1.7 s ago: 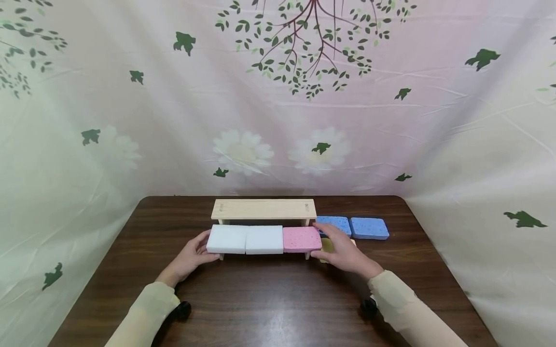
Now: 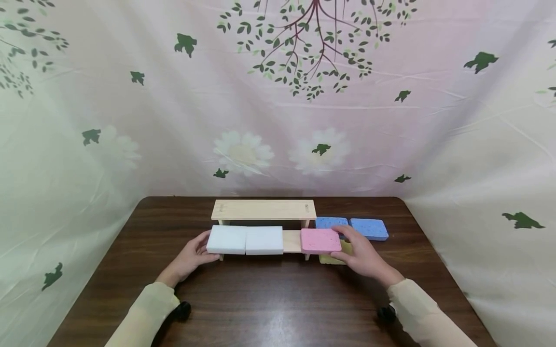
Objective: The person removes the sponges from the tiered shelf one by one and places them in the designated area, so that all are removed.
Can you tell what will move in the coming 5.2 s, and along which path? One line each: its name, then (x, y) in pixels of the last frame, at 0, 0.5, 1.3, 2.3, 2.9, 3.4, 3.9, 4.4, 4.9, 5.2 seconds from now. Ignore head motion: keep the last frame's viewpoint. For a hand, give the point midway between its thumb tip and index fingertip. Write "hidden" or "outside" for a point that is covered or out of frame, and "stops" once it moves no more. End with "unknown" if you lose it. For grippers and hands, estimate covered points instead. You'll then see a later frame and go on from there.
pink sponge: (321, 241) (329, 242) (342, 243) (357, 243) (369, 245) (378, 246) (380, 250) stops
right hand: (335, 243) (344, 244) (358, 244) (376, 245) (388, 246) (398, 248) (399, 252) (397, 257) stops

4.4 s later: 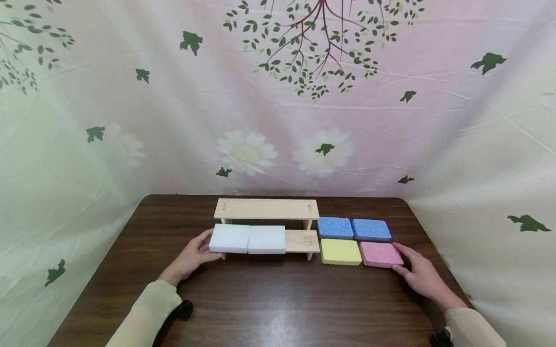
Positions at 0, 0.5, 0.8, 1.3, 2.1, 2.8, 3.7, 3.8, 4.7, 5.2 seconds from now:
right hand: (400, 258) (397, 259) (397, 258) (396, 258) (386, 246) (346, 243) (306, 246) (304, 245) (290, 242) (286, 240)

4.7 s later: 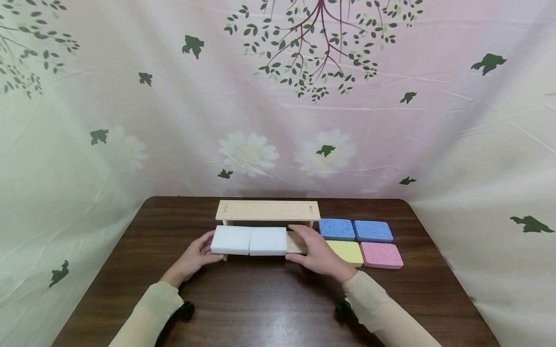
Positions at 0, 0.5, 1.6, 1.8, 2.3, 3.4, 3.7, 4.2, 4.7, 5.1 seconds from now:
white sponge: (268, 241) (268, 241) (269, 241) (269, 242) (272, 244) (285, 253) (290, 255) (295, 259) (305, 262) (313, 264)
right hand: (291, 243) (287, 241) (286, 243) (287, 244) (290, 246) (303, 256) (308, 258) (314, 261) (324, 265) (332, 268)

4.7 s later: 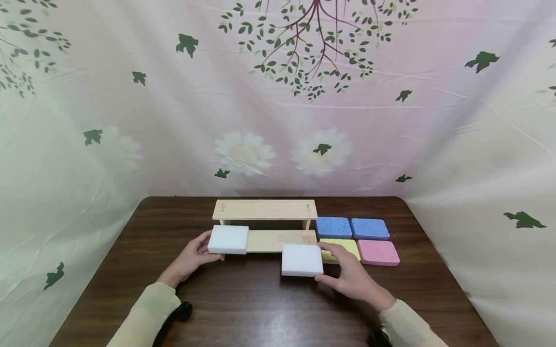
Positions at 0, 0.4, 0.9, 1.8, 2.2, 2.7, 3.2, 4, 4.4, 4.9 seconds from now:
white sponge: (302, 260) (311, 264) (320, 269) (336, 274) (341, 278) (346, 282) stops
right hand: (321, 263) (330, 267) (340, 273) (355, 278) (357, 281) (363, 282) (365, 283) (366, 280) (354, 269) (327, 260)

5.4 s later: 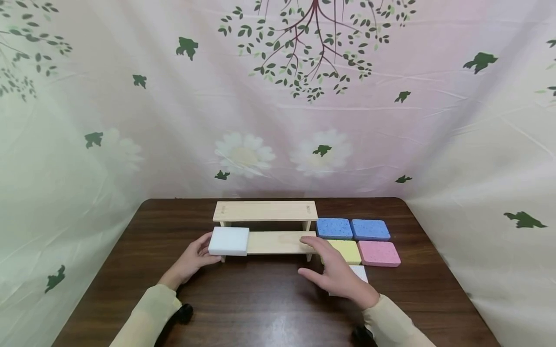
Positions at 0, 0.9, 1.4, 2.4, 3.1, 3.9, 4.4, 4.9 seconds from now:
white sponge: (228, 241) (228, 241) (228, 241) (228, 241) (230, 242) (243, 247) (254, 247) (264, 251)
right hand: (303, 257) (270, 251) (259, 247) (246, 243) (247, 242) (261, 248) (273, 249) (283, 253)

